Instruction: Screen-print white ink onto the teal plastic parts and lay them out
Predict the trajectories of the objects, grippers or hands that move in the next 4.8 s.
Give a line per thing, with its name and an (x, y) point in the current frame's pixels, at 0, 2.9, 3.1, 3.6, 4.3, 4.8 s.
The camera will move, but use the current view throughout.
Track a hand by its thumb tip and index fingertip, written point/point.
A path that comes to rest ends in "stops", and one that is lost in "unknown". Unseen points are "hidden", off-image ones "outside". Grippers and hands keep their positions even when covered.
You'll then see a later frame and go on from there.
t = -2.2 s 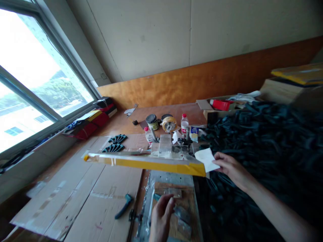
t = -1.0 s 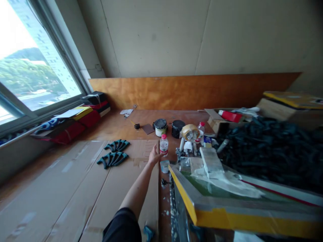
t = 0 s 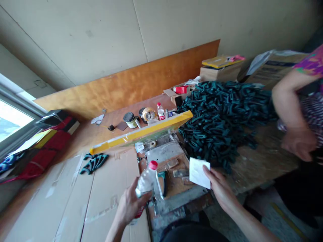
white wiping tissue: (199, 172) hidden (193, 172) (183, 169) (184, 167) (192, 159)
clear red-capped bottle: (145, 185) (132, 131) stops
teal plastic handle: (163, 183) (163, 183) (163, 180) (173, 178) (184, 181) (197, 187)
left hand: (149, 191)/(144, 181) (134, 153)/(134, 154) (162, 180)/(159, 181) (175, 187)/(174, 183) (185, 188)/(183, 182) (194, 191)/(193, 181)

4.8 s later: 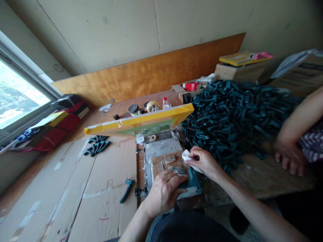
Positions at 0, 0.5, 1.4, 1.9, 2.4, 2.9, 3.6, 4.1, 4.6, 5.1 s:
yellow-edged printing screen frame: (146, 124) (146, 124) (146, 124) (146, 124) (146, 124) (146, 124) (146, 124) (146, 124) (155, 168) (161, 170)
white wiping tissue: (189, 157) (197, 153) (199, 150) (176, 123) hidden hidden hidden hidden hidden hidden
ink-covered squeegee: (155, 120) (155, 120) (155, 120) (155, 120) (155, 120) (155, 120) (155, 120) (155, 120) (155, 120) (155, 150)
teal plastic handle: (189, 186) (192, 181) (192, 176) (182, 168) (176, 163) (193, 143) hidden hidden hidden hidden
teal plastic handle: hidden hidden hidden hidden hidden hidden (188, 160) (166, 167) hidden hidden
left hand: (184, 190)/(186, 180) (188, 188)/(189, 179) (192, 182)/(190, 175) unknown
right hand: (186, 161)/(194, 163) (194, 156)/(200, 160) (196, 148)/(199, 151) (174, 122)/(174, 122) (187, 131)/(184, 127) (210, 127)/(212, 129) (193, 163)/(184, 159) (171, 168)/(164, 165) (182, 150)/(181, 150) (164, 153)/(165, 150)

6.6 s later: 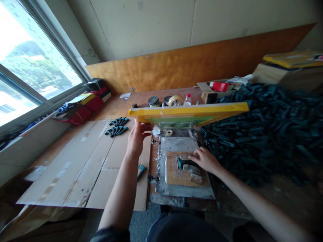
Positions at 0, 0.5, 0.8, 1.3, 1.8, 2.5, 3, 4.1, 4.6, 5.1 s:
yellow-edged printing screen frame: (182, 117) (182, 117) (182, 117) (182, 117) (181, 162) (178, 165) (179, 165) (181, 117) (181, 117) (181, 162)
ink-covered squeegee: hidden hidden hidden hidden (180, 134) (188, 160) (175, 143) hidden hidden (180, 133)
teal plastic handle: (186, 163) (158, 170) (131, 169) (134, 175) stops
teal plastic handle: hidden hidden (225, 168) (189, 166) hidden hidden hidden hidden (127, 178) (127, 178)
teal plastic handle: hidden hidden hidden hidden hidden hidden hidden (219, 159) (191, 163) hidden
left hand: (136, 120)/(148, 124) (160, 168)/(165, 172) (136, 170)/(137, 169) unknown
right hand: (192, 153)/(197, 154) (191, 173)/(185, 172) (231, 169)/(222, 163) (196, 165)/(187, 161) unknown

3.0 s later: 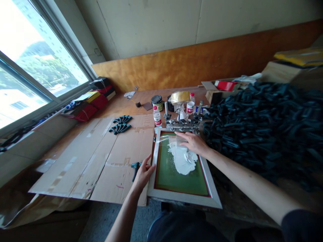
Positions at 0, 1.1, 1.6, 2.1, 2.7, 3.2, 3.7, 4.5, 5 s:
yellow-edged printing screen frame: (180, 164) (183, 115) (183, 115) (182, 160) (180, 164) (180, 164) (188, 133) (186, 114) (186, 114)
ink-covered squeegee: (177, 142) hidden hidden (182, 132) (184, 165) (184, 165) (182, 119) stops
teal plastic handle: hidden (222, 160) (193, 162) hidden hidden hidden (187, 162) (116, 180) (126, 180)
teal plastic handle: hidden hidden hidden hidden hidden hidden hidden (223, 175) (189, 165)
right hand: (182, 145)/(177, 134) (226, 168)/(219, 164) (195, 159)/(194, 158) (204, 156)/(199, 154) (189, 163)/(187, 166) (188, 165)/(184, 165) (199, 141)/(203, 143) (229, 176)/(221, 174) (195, 167)/(188, 163)

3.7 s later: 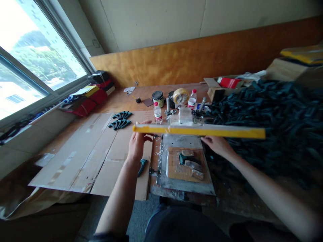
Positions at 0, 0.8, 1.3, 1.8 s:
yellow-edged printing screen frame: (189, 130) (188, 111) (188, 111) (184, 155)
teal plastic handle: (188, 159) (116, 175) (127, 176) hidden
teal plastic handle: hidden (222, 172) (190, 162) hidden
left hand: (139, 123)/(151, 126) (122, 168)/(127, 176) (136, 146)/(136, 150) (147, 147)/(153, 147)
right hand: (201, 138)/(204, 141) (228, 173)/(221, 171) (195, 164)/(188, 160) unknown

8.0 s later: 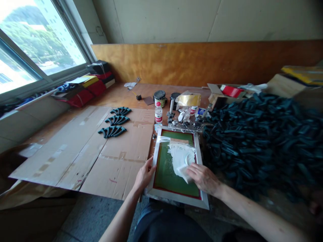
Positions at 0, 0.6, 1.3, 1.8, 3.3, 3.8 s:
yellow-edged printing screen frame: (177, 163) (181, 166) (198, 118) (198, 118) (178, 164) hidden
ink-covered squeegee: (186, 173) (180, 144) hidden hidden (185, 168) (188, 171)
teal plastic handle: hidden hidden (187, 161) (135, 163) (132, 169) (132, 169)
left hand: (154, 165)/(153, 157) (155, 164)/(152, 155) (160, 135)/(162, 135) (138, 165)/(137, 170) (154, 166)/(152, 157) unknown
right hand: (192, 172)/(188, 174) (186, 150)/(182, 140) (191, 162)/(192, 166) (215, 149)/(219, 149) (191, 167)/(189, 170) (190, 170)/(186, 167)

